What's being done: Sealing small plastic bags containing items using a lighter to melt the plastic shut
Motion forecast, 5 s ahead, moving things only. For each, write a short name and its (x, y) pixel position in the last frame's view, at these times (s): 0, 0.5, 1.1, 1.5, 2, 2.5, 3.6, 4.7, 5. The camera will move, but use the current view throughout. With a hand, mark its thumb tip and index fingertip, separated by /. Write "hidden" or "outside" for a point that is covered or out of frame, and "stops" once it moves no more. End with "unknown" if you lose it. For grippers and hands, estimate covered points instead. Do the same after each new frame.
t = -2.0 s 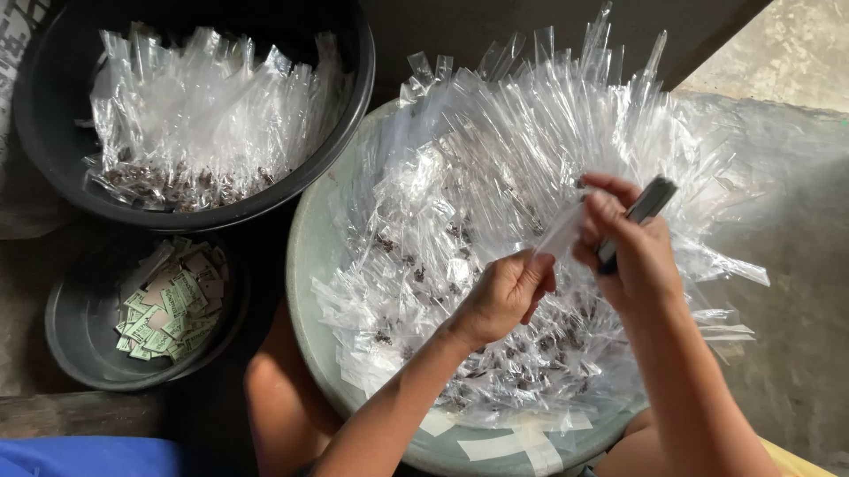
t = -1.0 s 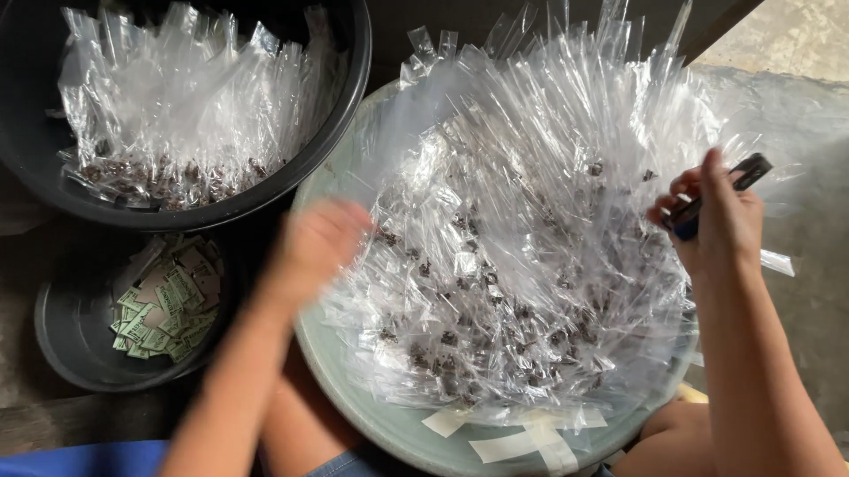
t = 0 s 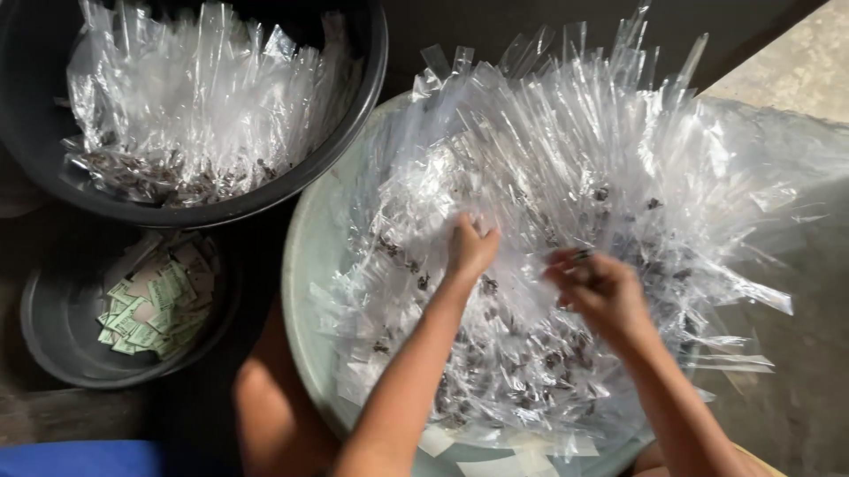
small dark metal stapler: (581, 262) (680, 247) (649, 254) (667, 256) (657, 252) (765, 256) (659, 265) (665, 227) (627, 219)
bunch of clear plastic packets: (537, 281) (598, 266) (580, 271) (588, 272) (579, 278) (650, 241) (582, 290) (565, 285) (168, 51)
left hand: (498, 232)/(479, 223) (516, 186)/(515, 184) (604, 263)/(583, 238) (568, 241)/(560, 237) (608, 291)/(593, 274) (499, 229)/(472, 208) (562, 302)/(601, 284) (504, 322)/(513, 338) (186, 93)/(140, 56)
right hand: (542, 275)/(552, 272) (621, 237)/(620, 242) (593, 242)/(596, 242) (606, 252)/(607, 232) (589, 247)/(596, 258) (689, 243)/(700, 240) (597, 266)/(603, 264) (667, 180)/(642, 227) (591, 222)/(586, 227)

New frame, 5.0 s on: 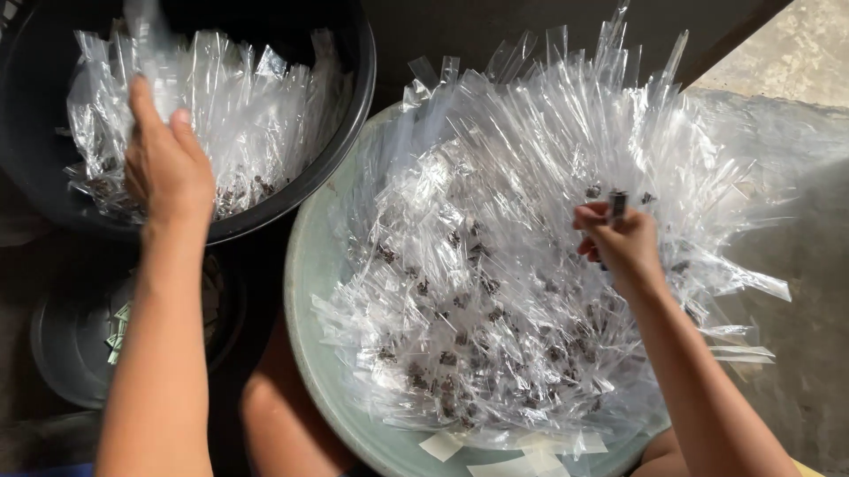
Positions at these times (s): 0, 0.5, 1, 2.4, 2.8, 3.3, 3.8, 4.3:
small dark metal stapler: (617, 212) (558, 214) (666, 230) (639, 236) (626, 249) (639, 238) (609, 232) (678, 212)
bunch of clear plastic packets: hidden hidden (591, 237) (557, 250) (557, 262) (562, 253) (563, 259) (423, 207)
left hand: (176, 113)/(130, 79) (335, 165)/(327, 149) (501, 188)/(501, 192) (551, 241)/(548, 220) (556, 252)/(550, 253) (561, 266)/(568, 303) (558, 285)/(548, 309) (401, 284)/(429, 245)
right hand: (581, 217)/(577, 222) (529, 225)/(537, 217) (617, 209)/(618, 201) (582, 222)/(585, 216) (564, 264)/(558, 230) (573, 233)/(581, 226) (605, 195)/(564, 217) (675, 167)/(653, 199)

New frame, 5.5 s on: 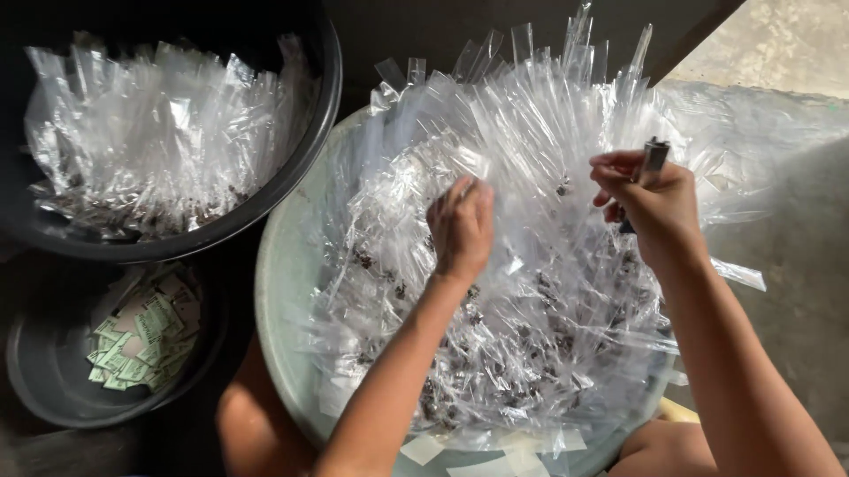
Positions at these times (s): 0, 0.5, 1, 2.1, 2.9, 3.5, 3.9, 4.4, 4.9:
small dark metal stapler: (646, 176) (611, 236) (634, 228) (590, 239) (557, 253) (599, 233) (562, 238) (655, 213) (496, 286)
bunch of clear plastic packets: (580, 209) (539, 266) (551, 255) (521, 281) (504, 298) (536, 249) (532, 264) (344, 129) (142, 124)
left hand: (489, 193)/(487, 186) (515, 233)/(509, 231) (520, 254)/(532, 240) (520, 263)/(530, 256) (471, 255)/(515, 194) (527, 271)/(537, 310) (523, 295)/(539, 316) (313, 226)/(307, 208) (179, 165)/(145, 130)
right hand: (595, 169)/(598, 162) (549, 241)/(542, 209) (576, 223)/(584, 220) (530, 257)/(535, 238) (505, 288)/(509, 276) (559, 197)/(569, 184) (554, 201)/(538, 242) (627, 175)/(626, 196) (494, 296)/(499, 288)

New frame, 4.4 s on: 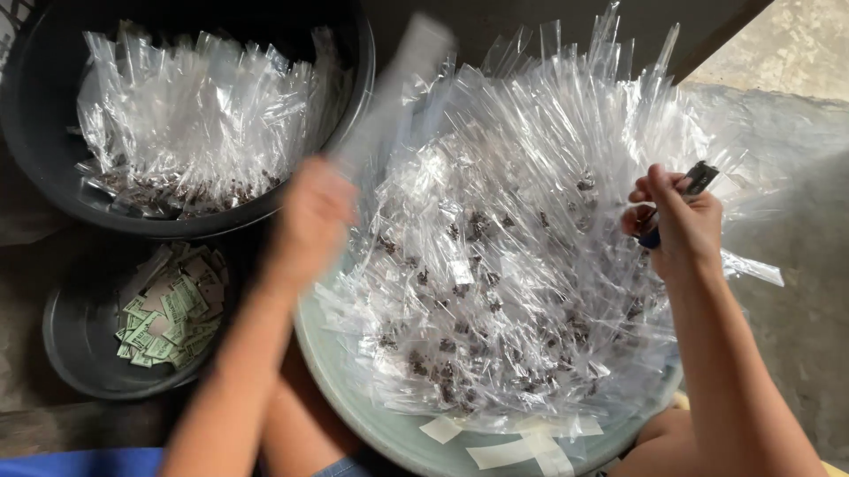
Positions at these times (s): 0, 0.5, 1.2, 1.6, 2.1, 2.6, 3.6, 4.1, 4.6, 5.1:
small dark metal stapler: (678, 203) (514, 276) (635, 232) (707, 213) (744, 200) (723, 196) (669, 217) (805, 213) (800, 206) (698, 213)
bunch of clear plastic packets: (381, 113) (184, 106) hidden hidden hidden hidden hidden hidden hidden hidden
bunch of clear plastic packets: hidden hidden (570, 270) (613, 241) (642, 222) (617, 201) (588, 254) (673, 204) (676, 213) (609, 230)
left hand: (346, 206)/(342, 188) (216, 147)/(186, 112) (601, 294)/(599, 263) (559, 280)/(565, 289) (533, 142)/(532, 154) (591, 174)/(577, 158) (591, 240)/(624, 200) (537, 222)/(508, 194) (536, 167)/(533, 166) (602, 185)/(598, 177)
right hand: (651, 166)/(650, 187) (511, 285)/(517, 278) (581, 235)/(582, 223) (653, 200)/(650, 197) (682, 179)/(677, 183) (661, 178)/(657, 190) (609, 224)/(606, 225) (730, 205)/(746, 201) (725, 190)/(735, 191) (632, 214)/(621, 183)

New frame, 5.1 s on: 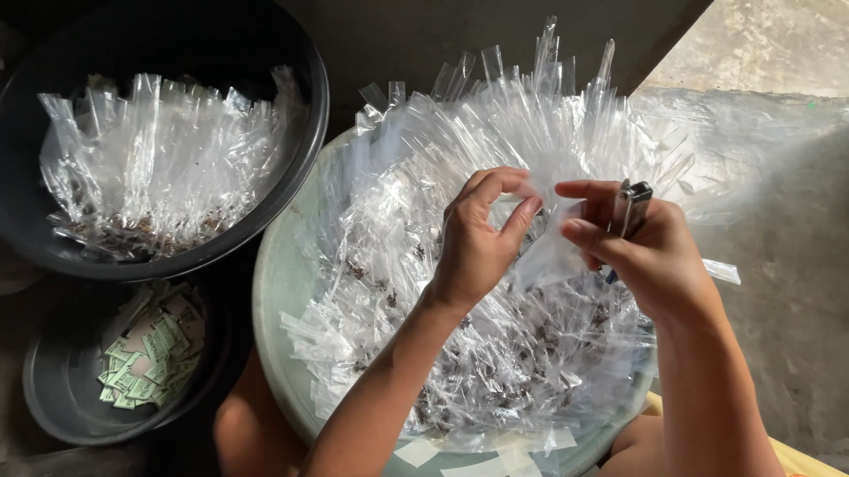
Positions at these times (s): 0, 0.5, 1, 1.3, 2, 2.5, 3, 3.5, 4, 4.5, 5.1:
small dark metal stapler: (626, 223) (612, 223) (546, 232) (568, 223) (545, 229) (594, 228) (603, 225) (607, 221) (554, 231) (641, 215) (524, 210)
bunch of clear plastic packets: (547, 245) (532, 249) (513, 247) (505, 254) (503, 249) (517, 253) (531, 248) (538, 243) (529, 262) (175, 136) hidden
left hand: (535, 202)/(530, 196) (466, 188)/(474, 182) (518, 191)/(522, 188) (501, 186)/(499, 178) (496, 197)/(496, 192) (513, 211)/(507, 197) (532, 262)/(549, 277) (525, 257)/(536, 297) (534, 292)/(547, 316) (183, 173)/(182, 164) (307, 227)/(308, 217)
right hand: (566, 228)/(556, 198) (554, 227)/(558, 233) (519, 225)/(522, 222) (518, 233)/(518, 214) (512, 229)/(517, 218) (530, 234)/(536, 185) (543, 223)/(552, 224) (575, 182)/(585, 171) (546, 187)/(540, 236) (614, 181)/(610, 198) (509, 215)/(510, 217)

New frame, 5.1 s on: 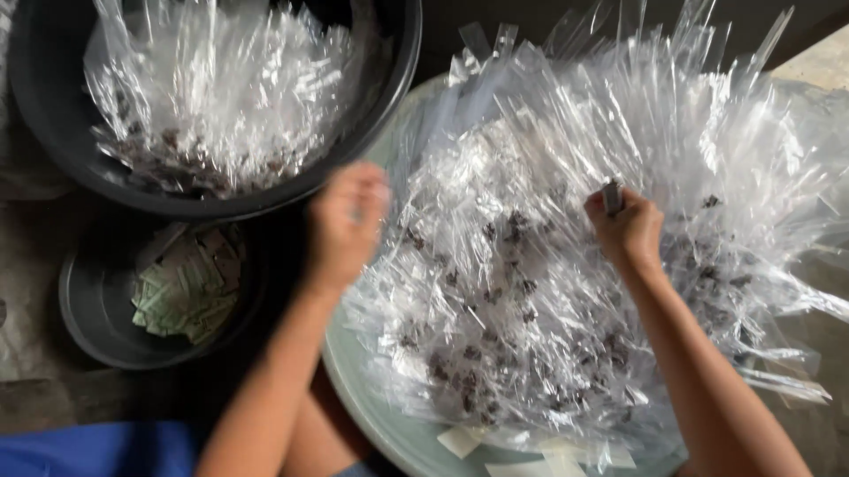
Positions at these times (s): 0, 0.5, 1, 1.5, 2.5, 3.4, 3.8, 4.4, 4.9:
small dark metal stapler: (613, 201) (780, 265) (723, 266) (716, 258) (822, 261) (829, 270) (726, 273) (708, 276) (709, 280)
bunch of clear plastic packets: hidden (671, 274) (637, 260) (616, 272) (665, 272) (695, 275) (626, 287) (613, 290) (612, 290)
left hand: (380, 188)/(381, 176) (584, 238)/(583, 229) (626, 257)/(624, 241) (621, 233)/(623, 226) (578, 305)/(583, 267) (537, 258)/(541, 255) (634, 265)/(618, 247) (595, 245)/(527, 164) (602, 284)/(574, 196)
right hand: (594, 204)/(594, 206) (711, 238)/(709, 238) (654, 255)/(661, 221) (641, 246)/(650, 240) (739, 236)/(742, 238) (748, 257)/(760, 256) (649, 261)/(653, 241) (638, 284)/(635, 248) (639, 284)/(631, 246)

